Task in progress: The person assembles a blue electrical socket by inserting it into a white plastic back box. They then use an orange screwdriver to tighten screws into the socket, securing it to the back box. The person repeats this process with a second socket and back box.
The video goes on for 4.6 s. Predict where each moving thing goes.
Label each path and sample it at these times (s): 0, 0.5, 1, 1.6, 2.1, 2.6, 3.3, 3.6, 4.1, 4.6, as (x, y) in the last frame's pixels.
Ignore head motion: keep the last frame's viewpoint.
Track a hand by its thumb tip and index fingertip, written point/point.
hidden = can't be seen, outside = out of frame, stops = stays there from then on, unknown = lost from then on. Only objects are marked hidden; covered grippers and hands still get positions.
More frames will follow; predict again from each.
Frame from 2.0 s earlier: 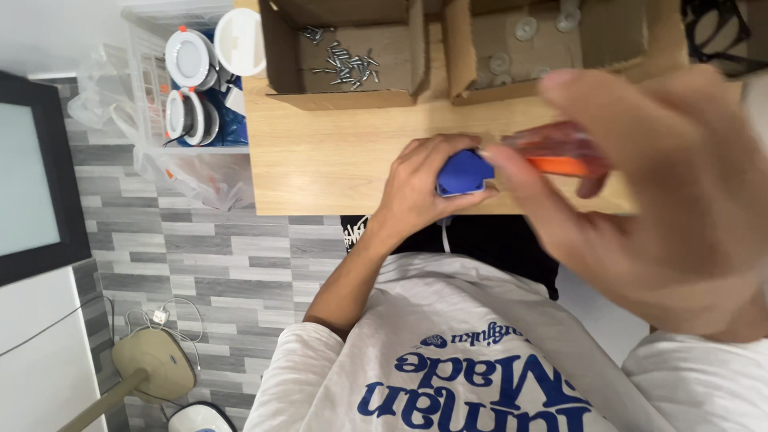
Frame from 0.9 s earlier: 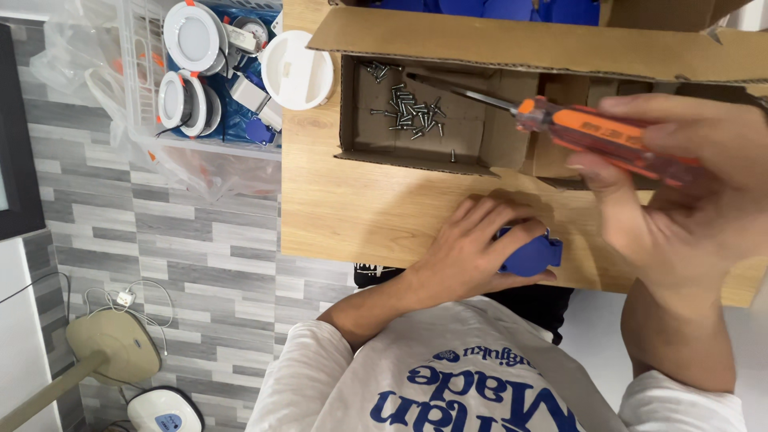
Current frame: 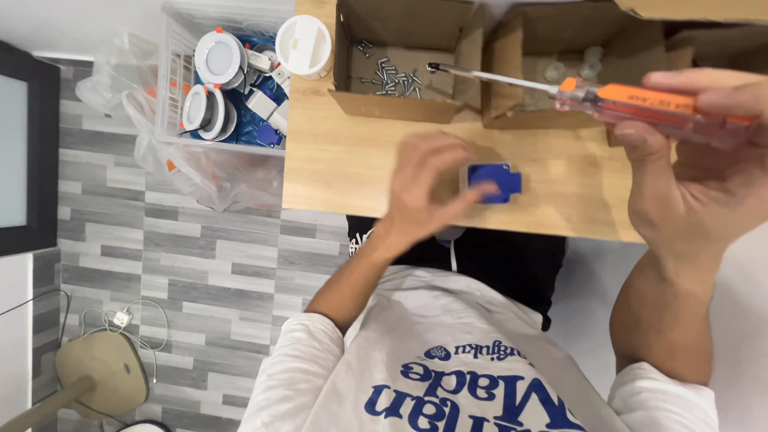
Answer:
orange-handled screwdriver: (588, 97) (648, 146) (643, 118) (621, 134) (668, 161) (682, 235) (684, 205) (671, 193) (632, 174) (625, 166)
blue socket in white back box: (491, 182) (499, 200) (499, 200) (499, 200) (499, 200) (499, 200) (491, 200) (494, 196) (495, 198) (499, 200)
small silver screw: (432, 71) (450, 98) (455, 75) (458, 71) (472, 112) (518, 198) (531, 199) (547, 194) (552, 187) (547, 185)
left hand: (494, 195)/(469, 158) (456, 89)/(451, 71) (448, 75)/(449, 57) (449, 76)/(460, 66) (466, 111)/(480, 104) (516, 202)/(543, 187) (465, 226)/(527, 197) (509, 235)/(524, 182) (521, 248)/(519, 180) (530, 240)/(528, 185)
right hand: (632, 126)/(701, 107) (698, 160)/outside (680, 145)/outside (676, 174)/(696, 198) (726, 194)/(748, 194) (760, 292)/(756, 228) (765, 218)/(746, 161) (677, 201)/(698, 157) (621, 195)/(701, 117) (567, 169)/(653, 106)

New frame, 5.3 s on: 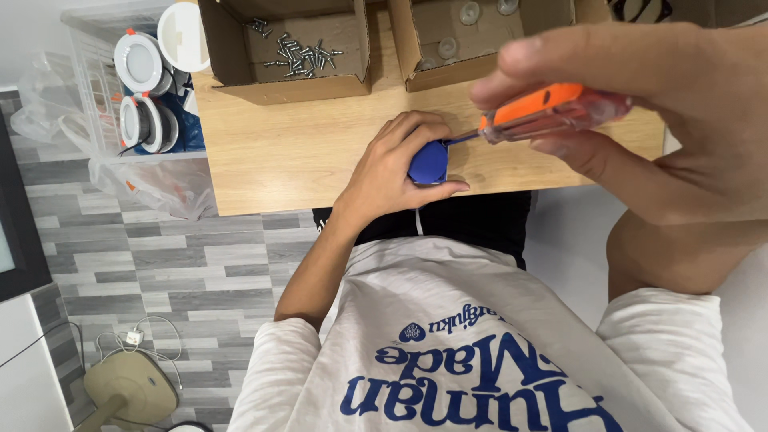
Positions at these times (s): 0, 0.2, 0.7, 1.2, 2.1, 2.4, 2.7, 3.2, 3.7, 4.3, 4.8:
orange-handled screwdriver: (522, 120) (517, 114) (506, 126) (511, 136) (513, 133) (506, 128) (514, 123) (499, 143) (512, 128) (516, 105) (497, 136)
right hand: (528, 130)/(517, 49) (504, 145)/(519, 44) (421, 112)/(496, 67) (523, 159)/(489, 96) (524, 151)/(483, 98) (513, 162)/(489, 75) (434, 130)/(495, 42) (518, 157)/(471, 102) (435, 124)/(475, 49) (431, 153)/(475, 55) (439, 150)/(472, 88)

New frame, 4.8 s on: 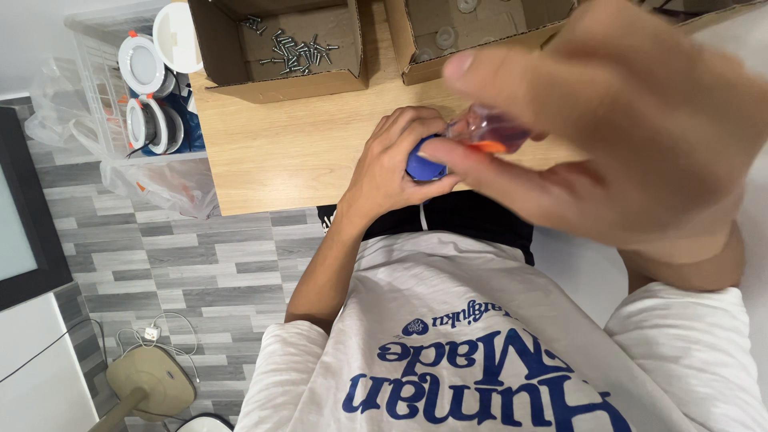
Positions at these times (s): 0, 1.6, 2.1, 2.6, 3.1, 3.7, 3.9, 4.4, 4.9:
orange-handled screwdriver: (482, 131) (560, 128) outside (378, 2) (403, 0) (569, 110) (560, 147) (525, 184) (511, 193)
small silver screw: hidden hidden hidden hidden (286, 5) (344, 98) (359, 133) (370, 178) (353, 176)
left hand: (464, 179)/(448, 134) (471, 170)/(427, 141) (476, 176)/(422, 132) (474, 170)/(424, 127) (478, 178)/(424, 126) (363, 141)/(322, 109) (387, 149)/(354, 111) (381, 179)/(380, 166) (362, 186)/(356, 176)
right hand: (423, 147)/(454, 82) (612, 155)/(588, 83) outside (404, 11)/(433, 15) (438, 24)/(487, 18) (664, 158)/(668, 104) (647, 184)/(723, 165) (590, 207)/(647, 196) (572, 217)/(621, 206)

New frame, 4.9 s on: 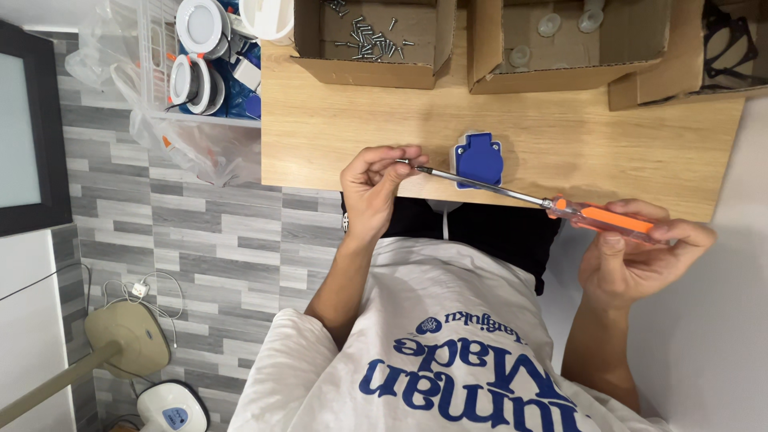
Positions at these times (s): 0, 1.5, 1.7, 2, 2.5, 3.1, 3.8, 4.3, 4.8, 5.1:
orange-handled screwdriver: (554, 208) hidden (673, 202) (659, 179) (636, 160) (637, 163) (649, 155) (651, 149) (657, 154) (642, 139)
blue socket in white back box: (478, 162) (485, 176) (488, 177) (494, 181) stops
small silver screw: (404, 161) hidden (522, 171) (526, 159) (562, 161) (563, 164) (588, 162) stops
left hand: (410, 173)/(406, 162) (489, 210)/(500, 161) (506, 222)/(499, 159) (517, 223)/(507, 158) (523, 238)/(526, 165) (528, 226)/(522, 170) stops

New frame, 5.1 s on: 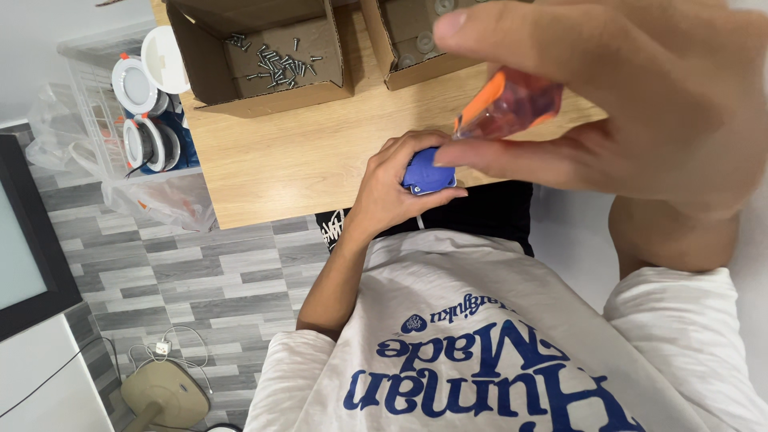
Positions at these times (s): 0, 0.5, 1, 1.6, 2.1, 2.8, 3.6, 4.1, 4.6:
orange-handled screwdriver: (492, 113) (485, 119) (498, 126) (493, 130) (488, 127) (483, 142) (471, 137) (489, 139) (461, 141)
right hand: (433, 146)/(463, 43) (447, 176)/(451, 56) (427, 157)/(460, 54) (427, 161)/(450, 78) (418, 110)/(446, 71) (466, 167)/(434, 115) (404, 180)/(456, 91) (454, 181)/(486, 151) (406, 176)/(485, 121)

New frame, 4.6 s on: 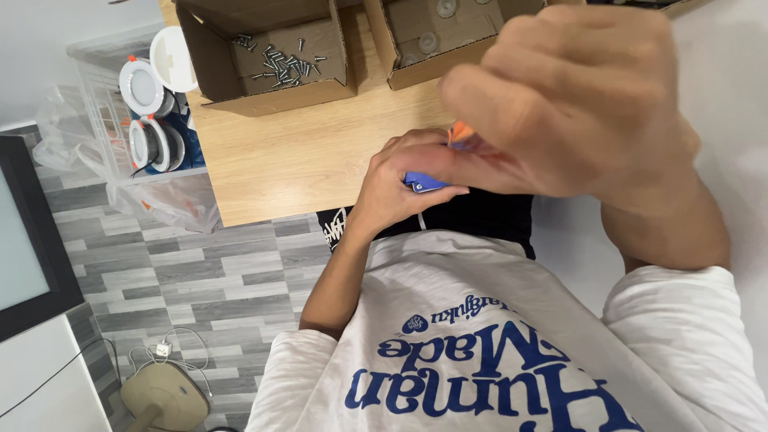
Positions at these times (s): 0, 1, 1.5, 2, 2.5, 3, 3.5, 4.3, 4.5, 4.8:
orange-handled screwdriver: (463, 134) (496, 139) (497, 151) (492, 150) (493, 133) (506, 76) (366, 27) (444, 54) (527, 88) (550, 135)
blue socket in white back box: (426, 179) (431, 169) (430, 171) (432, 170) (433, 167) (429, 159) (417, 150) (410, 155) (405, 163) (405, 163)
small silver screw: hidden hidden hidden hidden hidden (444, 136) (423, 125) (418, 133) (415, 139) (415, 139)
small silver screw: hidden hidden hidden hidden hidden hidden hidden (290, 44) (333, 75) (365, 129)
left hand: (470, 200)/(452, 148) (470, 202)/(446, 150) (468, 200)/(446, 147) (467, 198)/(450, 151) (471, 191)/(448, 146) (466, 178)/(444, 135) (460, 167)/(418, 130) (411, 165)/(383, 136) (361, 153)/(338, 133) (375, 149)/(352, 124)
right hand: (410, 168)/(487, 115) (447, 113)/(448, 101) (537, 136)/(455, 136) (471, 187)/(458, 125) (434, 173)/(494, 103) (565, 110)/(588, 43) (393, 53)/(403, 33) (495, 79)/(532, 47) (603, 111)/(637, 80) (637, 160)/(670, 129)

